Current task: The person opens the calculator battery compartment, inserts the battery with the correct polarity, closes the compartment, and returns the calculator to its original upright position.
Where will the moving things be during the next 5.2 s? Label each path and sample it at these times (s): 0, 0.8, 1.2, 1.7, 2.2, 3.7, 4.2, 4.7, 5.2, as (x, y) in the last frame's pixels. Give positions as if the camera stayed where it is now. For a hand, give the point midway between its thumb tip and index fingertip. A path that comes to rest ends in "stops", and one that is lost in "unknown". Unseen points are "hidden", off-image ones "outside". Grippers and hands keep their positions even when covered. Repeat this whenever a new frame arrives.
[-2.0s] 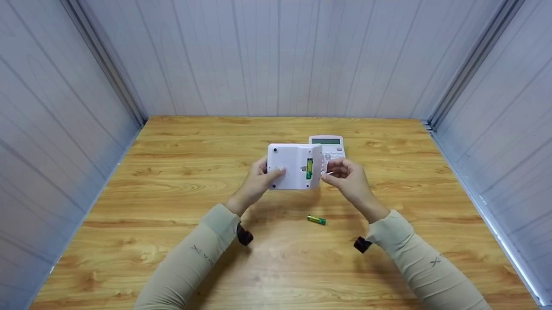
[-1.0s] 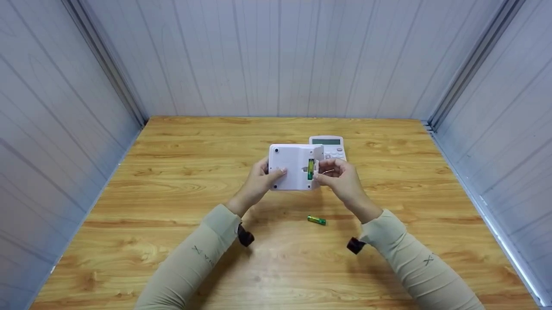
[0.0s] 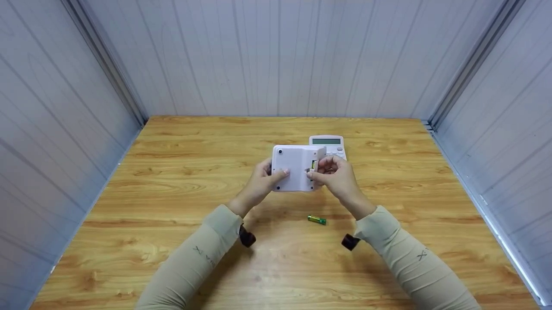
left hand: (287, 163) (287, 163) (285, 162) (284, 162) (284, 161) (288, 164) (290, 165) (295, 174) (297, 178)
right hand: (311, 170) (309, 171) (308, 167) (314, 160) (313, 163) (318, 161) (316, 158) (313, 161) (315, 165)

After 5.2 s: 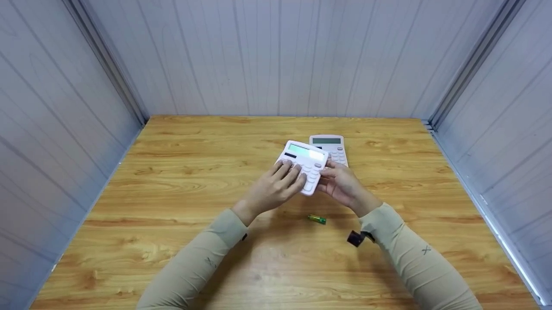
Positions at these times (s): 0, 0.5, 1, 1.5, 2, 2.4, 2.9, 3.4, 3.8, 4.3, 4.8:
pale pink calculator: (303, 167) (304, 169) (306, 171) (304, 172) (303, 172) (300, 171) (287, 168) (275, 166) (269, 171) (264, 176) (261, 182)
left hand: (297, 178) (302, 186) (292, 160) (282, 155) (281, 160) (280, 161) (267, 160) (254, 160) (248, 165) (242, 171) (241, 178)
right hand: (315, 164) (318, 166) (320, 166) (320, 166) (319, 165) (317, 163) (305, 161) (292, 162) (285, 168) (279, 173) (277, 179)

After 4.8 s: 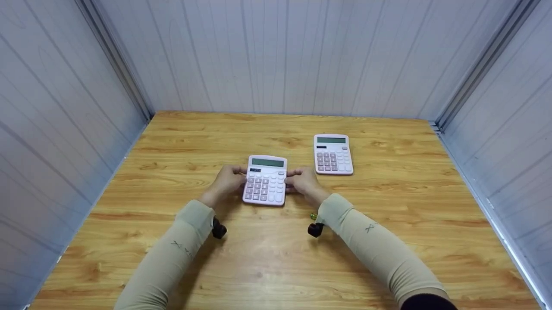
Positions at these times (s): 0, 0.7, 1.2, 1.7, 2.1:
left hand: (245, 175) (245, 178) (245, 164) (257, 153) (272, 150)
right hand: (281, 178) (281, 179) (292, 167) (313, 154) (327, 151)

